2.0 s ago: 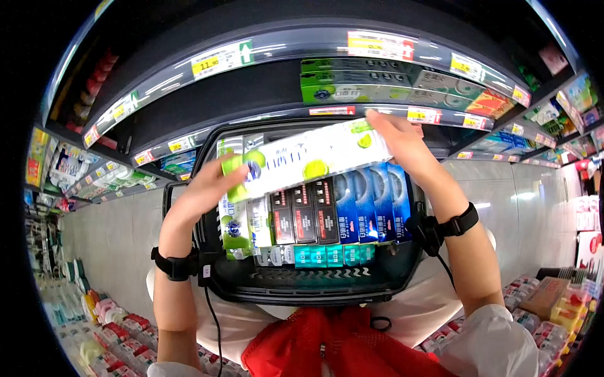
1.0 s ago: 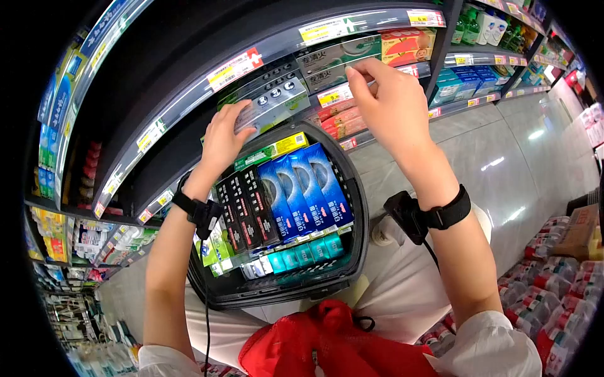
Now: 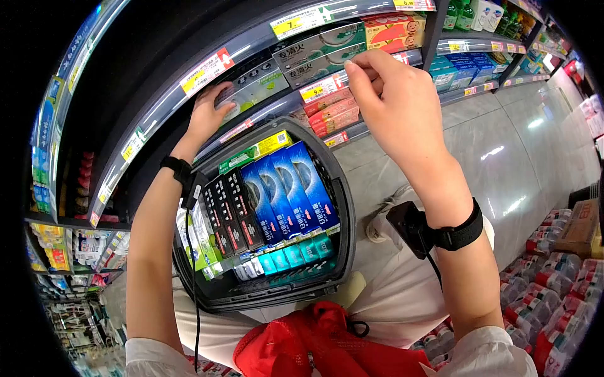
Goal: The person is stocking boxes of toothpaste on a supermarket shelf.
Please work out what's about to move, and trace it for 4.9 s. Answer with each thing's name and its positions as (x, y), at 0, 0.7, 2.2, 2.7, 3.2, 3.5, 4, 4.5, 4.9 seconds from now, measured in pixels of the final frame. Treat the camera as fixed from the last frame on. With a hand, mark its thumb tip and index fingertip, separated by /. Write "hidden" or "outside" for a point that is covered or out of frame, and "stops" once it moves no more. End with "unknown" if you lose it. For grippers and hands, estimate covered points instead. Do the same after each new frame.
green and silver lime toothpaste box: (190, 236) (190, 236) (190, 236) (190, 236) (190, 236) (190, 236) (188, 238) (175, 218) (173, 209)
left hand: (231, 102)/(228, 81) (184, 112)/(186, 98) unknown
right hand: (351, 67)/(358, 72) (345, 88)/(350, 81) (336, 104)/(343, 89) (307, 108)/(311, 88) (290, 107)/(305, 96) (269, 122)/(283, 111) (233, 176)/(243, 160) (209, 188)/(219, 174) (190, 217)/(204, 201)

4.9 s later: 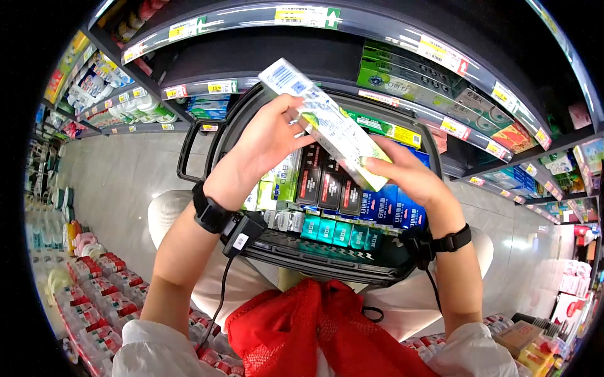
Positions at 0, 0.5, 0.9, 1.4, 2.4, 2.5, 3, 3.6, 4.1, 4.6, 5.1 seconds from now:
green and silver lime toothpaste box: (324, 123) (363, 104) (367, 117) (365, 142) (323, 114) (338, 109) (362, 122) (358, 121) (356, 128) (354, 132) (354, 134)
left hand: (298, 96)/(308, 93) (303, 83)/(311, 88) (296, 79)/(314, 116) (315, 118)/(318, 146) (298, 88)/(313, 89) (290, 82)/(303, 80) (296, 85)/(311, 101) (296, 92)/(292, 88) (294, 128)/(292, 92) (300, 146)/(293, 99) (292, 148)/(294, 101)
right hand: (365, 155)/(355, 142) (437, 104)/(425, 104) (442, 102)/(422, 98) (438, 99)/(419, 114) (381, 120)/(379, 109) (395, 112)/(394, 104) (434, 99)/(422, 100) (441, 103)/(417, 103) (426, 120)/(416, 116) (424, 123)/(414, 122) (425, 123)/(415, 122)

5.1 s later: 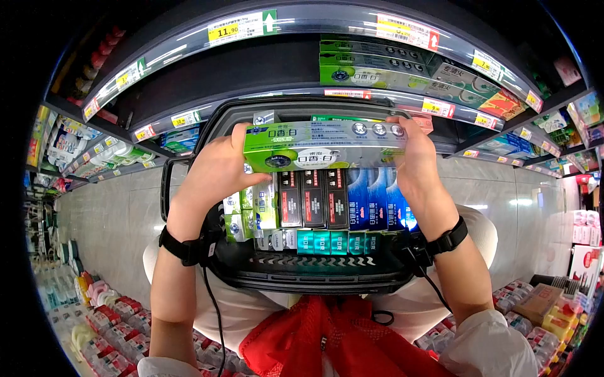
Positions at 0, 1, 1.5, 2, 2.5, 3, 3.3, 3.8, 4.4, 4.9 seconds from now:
left hand: (261, 175)/(250, 125) (252, 166)/(250, 129) (251, 164)/(249, 128) (253, 163)/(249, 127) (244, 155)/(249, 122) (244, 156)/(254, 119) (244, 159)/(254, 118) (245, 164)/(254, 118) (247, 173)/(255, 119) (253, 175)/(258, 120)

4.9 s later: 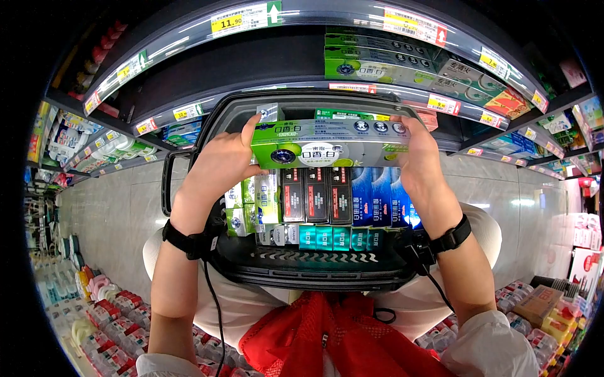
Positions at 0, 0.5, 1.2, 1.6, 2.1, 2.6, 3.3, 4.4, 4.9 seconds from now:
green and silver lime toothpaste box: (328, 143) (328, 143) (335, 131) (348, 126) (351, 127) (358, 152) (358, 150) (370, 138) (337, 126)
left hand: (256, 169)/(261, 112) (260, 175)/(260, 114) (261, 160)/(255, 114) (259, 151)/(259, 114) (259, 147)/(263, 114) (278, 180)/(301, 154) (282, 170)/(325, 155) (278, 166)/(297, 124) (270, 159)/(258, 87)
right hand: (406, 112)/(393, 114) (405, 113)/(393, 114) (418, 105)/(401, 103) (442, 97)/(421, 91) (445, 95)/(425, 89) (424, 97)/(413, 93) (421, 97)/(410, 97) (453, 92)/(442, 90) (418, 91)/(412, 87)

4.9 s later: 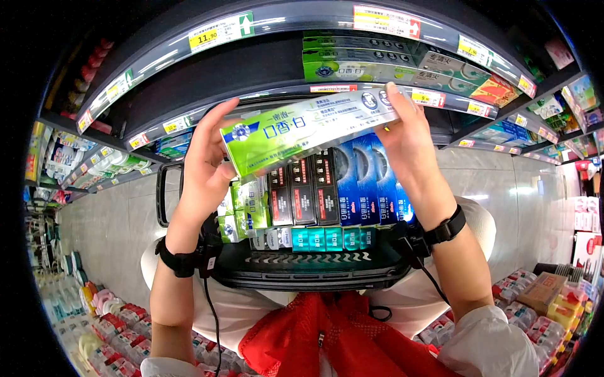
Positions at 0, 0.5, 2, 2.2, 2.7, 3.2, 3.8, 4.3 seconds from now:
green and silver lime toothpaste box: (310, 129) (295, 125) (300, 113) (302, 113) (301, 113) (305, 110) (292, 120) (284, 142)
left hand: (245, 167)/(232, 99) (206, 139)/(225, 104) (236, 143)/(226, 97) (238, 148)/(225, 98) (240, 156)/(224, 99) (248, 162)/(228, 100) (202, 123)/(220, 110) (200, 115)/(222, 118)
right hand: (391, 86)/(386, 83) (375, 93)/(372, 85) (360, 105)/(385, 61) (363, 106)/(387, 57) (367, 115)/(397, 50) (371, 113)/(401, 48) (354, 106)/(375, 75) (347, 131)/(344, 154)

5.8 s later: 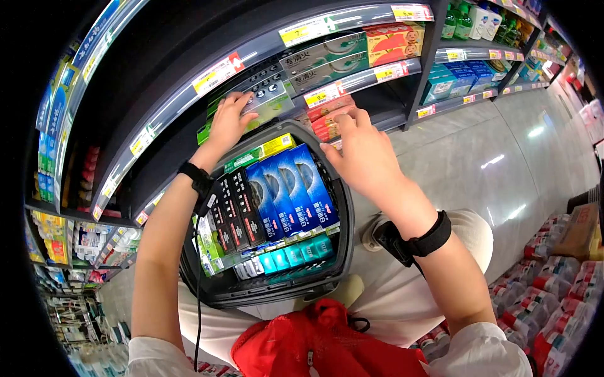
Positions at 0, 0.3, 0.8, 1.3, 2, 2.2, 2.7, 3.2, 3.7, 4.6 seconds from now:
green and silver lime toothpaste box: (255, 104) (258, 98) (256, 88) (254, 86) (250, 87) (247, 96) stops
green and silver lime toothpaste box: (208, 234) (208, 234) (208, 234) (208, 234) (208, 234) (208, 234) (203, 220) (185, 208) (187, 196) (199, 172)
left hand: (254, 112)/(251, 91) (254, 108)/(252, 88) (258, 98)/(254, 80) (261, 98)/(261, 80) (250, 106)/(242, 85) (229, 132)/(224, 110) (204, 200)/(189, 178) (176, 191)/(164, 169) (164, 186)/(171, 176) (184, 194)/(182, 178)
right hand: (328, 145)/(342, 123) (325, 148)/(341, 126) (326, 152)/(339, 124) (319, 155)/(334, 132) (297, 163)/(309, 138) (275, 169)/(287, 144) (238, 195)/(240, 171) (227, 192)/(231, 171) (203, 211)/(219, 201) (221, 112)/(231, 112)

